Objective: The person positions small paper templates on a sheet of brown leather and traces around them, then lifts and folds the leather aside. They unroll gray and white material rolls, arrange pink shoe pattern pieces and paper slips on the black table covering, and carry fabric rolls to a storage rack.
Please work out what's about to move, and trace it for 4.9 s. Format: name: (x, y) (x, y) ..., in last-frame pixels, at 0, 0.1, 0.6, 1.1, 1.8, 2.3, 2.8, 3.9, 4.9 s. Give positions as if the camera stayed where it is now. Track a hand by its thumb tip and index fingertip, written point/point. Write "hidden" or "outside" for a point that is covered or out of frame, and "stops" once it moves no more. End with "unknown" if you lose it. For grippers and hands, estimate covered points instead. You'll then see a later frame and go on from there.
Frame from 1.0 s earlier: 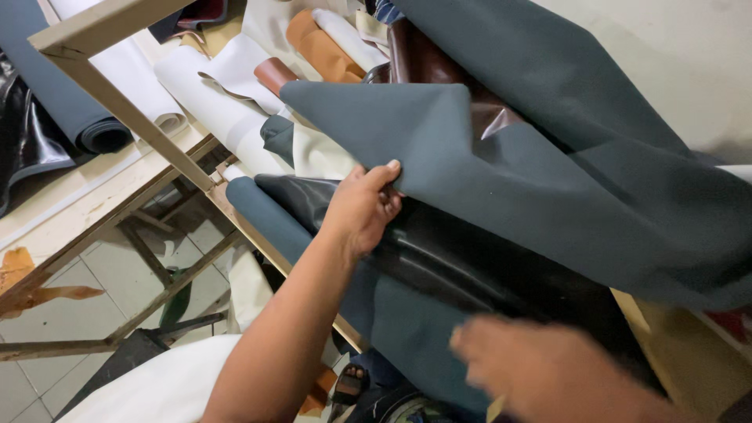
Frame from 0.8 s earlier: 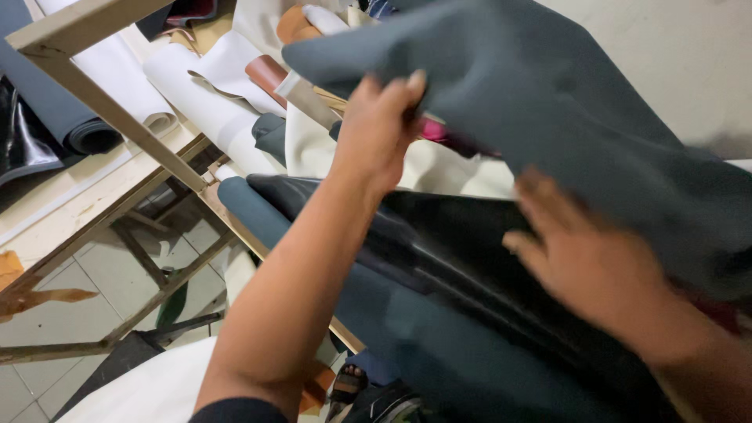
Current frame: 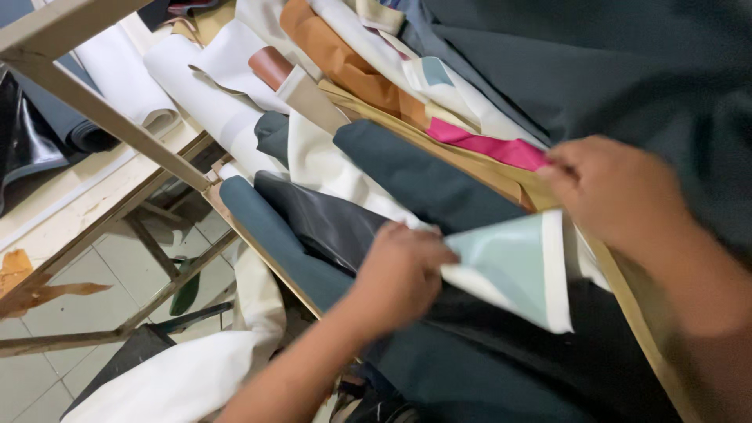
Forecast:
dark teal leather roll with brown face: (429, 179) (429, 179) (615, 167) (362, 253) (377, 259) (551, 171) (531, 169) stops
mint green and cream leather sheet: (517, 264) (513, 304) (496, 293) (434, 227) stops
cream leather piece: (329, 170) (329, 170) (329, 170) (329, 170) (329, 170) (329, 170) (213, 180) (245, 254) (226, 290)
small dark green leather roll: (271, 135) (271, 135) (271, 135) (271, 135) (271, 135) (271, 135) (271, 135) (314, 173) (354, 302)
thin yellow pen: hidden hidden hidden (458, 255) (395, 348) (348, 303) (309, 267) hidden (457, 361)
left hand: (428, 270)/(449, 259) (429, 309)/(453, 303) (437, 318)/(441, 251) (373, 269)/(403, 239) (348, 253)/(375, 253) (377, 250)/(354, 210) (274, 265)/(232, 248) (317, 183)/(327, 173) (312, 301)/(328, 288)
right hand: (541, 173)/(556, 160) (513, 198)/(528, 175) (591, 146)/(624, 138) (434, 285)/(439, 228) (404, 327)/(377, 297) (531, 146)/(556, 115) (316, 253)/(299, 235) (373, 248)/(386, 245) (459, 334)/(450, 326)

